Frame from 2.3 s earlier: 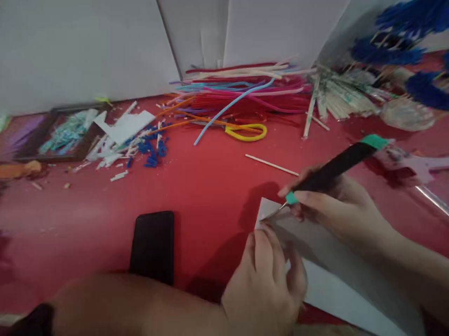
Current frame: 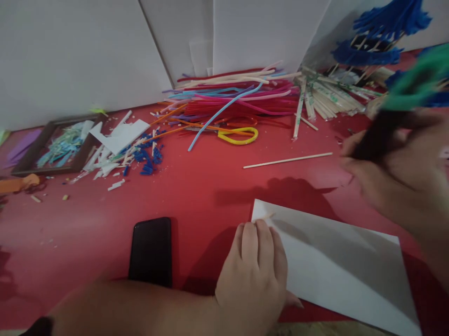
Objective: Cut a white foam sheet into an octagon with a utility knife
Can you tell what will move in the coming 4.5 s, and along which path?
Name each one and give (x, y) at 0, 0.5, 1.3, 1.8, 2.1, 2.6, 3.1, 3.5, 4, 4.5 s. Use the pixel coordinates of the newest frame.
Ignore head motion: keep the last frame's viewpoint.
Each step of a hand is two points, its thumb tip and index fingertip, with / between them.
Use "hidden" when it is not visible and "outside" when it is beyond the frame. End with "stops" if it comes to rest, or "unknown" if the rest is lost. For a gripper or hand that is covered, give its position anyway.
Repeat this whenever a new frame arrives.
black and green utility knife: (386, 123) (309, 161) stops
white foam sheet: (329, 263) (329, 263) (310, 242) (314, 246) (315, 251) (313, 245) (309, 250) stops
short wooden stick piece: (265, 218) (276, 227) (278, 214) (279, 211) (274, 206) (274, 209) (268, 224) (264, 221) stops
long wooden stick: (288, 161) (275, 161) stops
left hand: (293, 297)/(272, 230) (291, 266)/(279, 239) (293, 278)/(280, 246) (304, 312)/(298, 262) (264, 285)/(258, 206) (280, 259)/(277, 246) (281, 266)/(282, 251) (270, 259)/(275, 239) (271, 261)/(272, 245) (271, 259)/(273, 245)
right hand: (332, 159)/(351, 137) (309, 167)/(297, 152) (291, 211)/(295, 220) (285, 206)/(283, 215) (286, 200)/(285, 210) (280, 206)/(277, 213) (279, 220)/(276, 231) (276, 216)/(272, 230) (284, 217)/(276, 233) (281, 220)/(275, 235)

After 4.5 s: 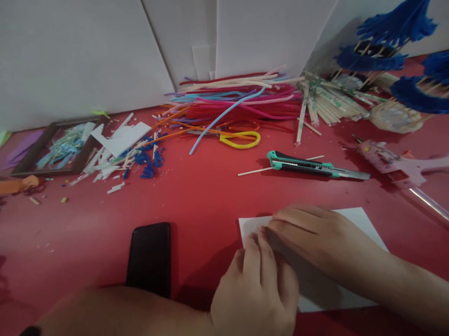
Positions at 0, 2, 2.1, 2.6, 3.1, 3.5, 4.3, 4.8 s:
black and green utility knife: (316, 167) (387, 202) (367, 206) (351, 209) (350, 208) (351, 209) (355, 210) (361, 209)
right hand: (285, 228)/(278, 243) (339, 209)/(324, 195) (333, 212)/(316, 200) (310, 215)/(304, 205) (303, 216)/(298, 207) (304, 217)/(300, 210) (308, 218)/(305, 211) (313, 216)/(310, 210)

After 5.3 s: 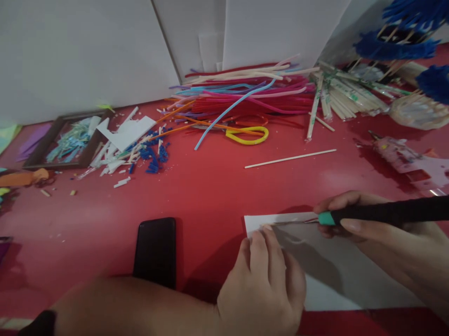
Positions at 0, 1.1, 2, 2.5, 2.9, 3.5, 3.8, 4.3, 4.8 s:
black and green utility knife: (384, 213) (393, 213) outside outside outside outside (401, 171) (368, 210) (370, 243)
short wooden stick piece: (274, 226) (274, 225) (242, 183) (230, 167) (226, 166) (221, 165) stops
long wooden stick: (290, 159) (290, 159) (290, 159) (290, 159) (290, 159) (303, 164) (310, 202) (308, 223) (296, 232)
left hand: (281, 263)/(283, 254) (280, 263)/(283, 254) (262, 241)/(264, 243) (220, 166)/(222, 169) (224, 157)/(222, 158) (256, 165)/(250, 164) (249, 196)/(246, 198) (256, 218)/(261, 218) (289, 305)/(296, 283)
right hand: (332, 217)/(329, 210) (336, 214)/(344, 212) unknown

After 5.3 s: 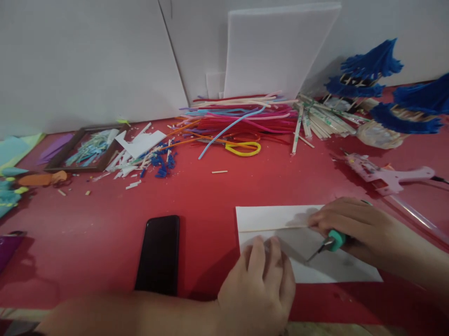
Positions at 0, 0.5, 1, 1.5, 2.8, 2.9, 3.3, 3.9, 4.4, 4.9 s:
black and green utility knife: (340, 239) (341, 246) (343, 245) (377, 237) (374, 244) (373, 244) (373, 243) (345, 229) (295, 225) (290, 225)
long wooden stick: (281, 229) (280, 228) (281, 230) (283, 229) (282, 230) (282, 230) (282, 229) (282, 229) (271, 231) (270, 232)
left hand: (281, 272)/(285, 257) (274, 265)/(278, 251) (274, 267)/(278, 252) (271, 266)/(277, 253) (273, 267)/(277, 253) (274, 268)/(278, 253) (276, 268)/(279, 252) stops
right hand: (325, 226)/(317, 231) (332, 224)/(321, 239) (333, 228)/(317, 237) (347, 233)/(331, 224) (349, 239)/(333, 232) (349, 239)/(333, 232) (347, 235)/(332, 231) (341, 229)/(308, 229) (307, 232)/(270, 234) (288, 231)/(264, 234)

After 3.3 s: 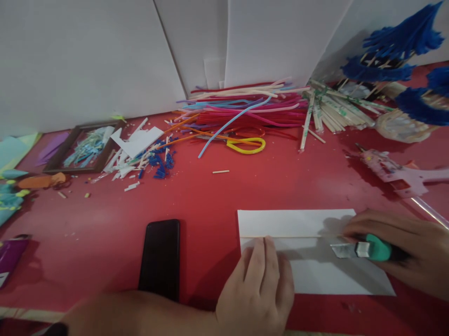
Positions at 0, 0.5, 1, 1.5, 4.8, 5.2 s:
black and green utility knife: (384, 249) (356, 237) (301, 231) (296, 232) (392, 252) (385, 230)
long wooden stick: (287, 237) (287, 237) (275, 238) (274, 238) (310, 239) (307, 205)
left hand: (280, 277)/(283, 260) (280, 275)/(281, 256) (282, 275)/(281, 256) (280, 276)/(282, 256) (280, 277)/(289, 261) (258, 256)/(267, 250)
right hand: (356, 239)/(340, 234) (352, 236)/(314, 234) (313, 238)/(274, 239) (294, 236)/(268, 239) (357, 247)/(365, 254) (354, 227)/(362, 236)

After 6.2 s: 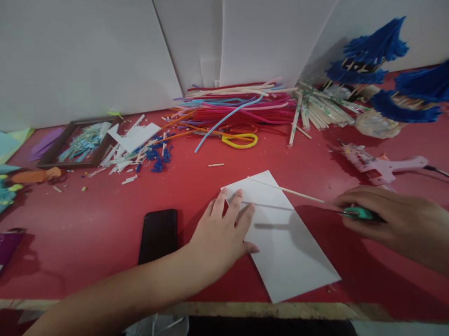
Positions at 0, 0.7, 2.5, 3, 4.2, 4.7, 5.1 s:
black and green utility knife: (365, 215) (341, 186) (320, 199) (320, 199) (320, 173) (328, 178) (328, 178)
white foam sheet: (279, 231) (277, 231) (268, 235) (268, 235) (272, 253) (273, 254) (269, 254)
long wooden stick: (289, 191) (275, 176) (267, 194) (262, 194) (282, 205) (265, 204) (259, 204)
left hand: (250, 246)/(250, 205) (254, 244)/(237, 193) (246, 216)/(242, 192) (262, 195)/(265, 190) (252, 222)/(252, 204) (262, 249)/(258, 211) (209, 232)/(211, 201)
right hand: (342, 210)/(337, 210) (326, 185)/(318, 186) (423, 247)/(421, 242) (264, 197)/(260, 196) (300, 175)/(294, 173) (283, 201)/(276, 205) (282, 202)/(277, 205)

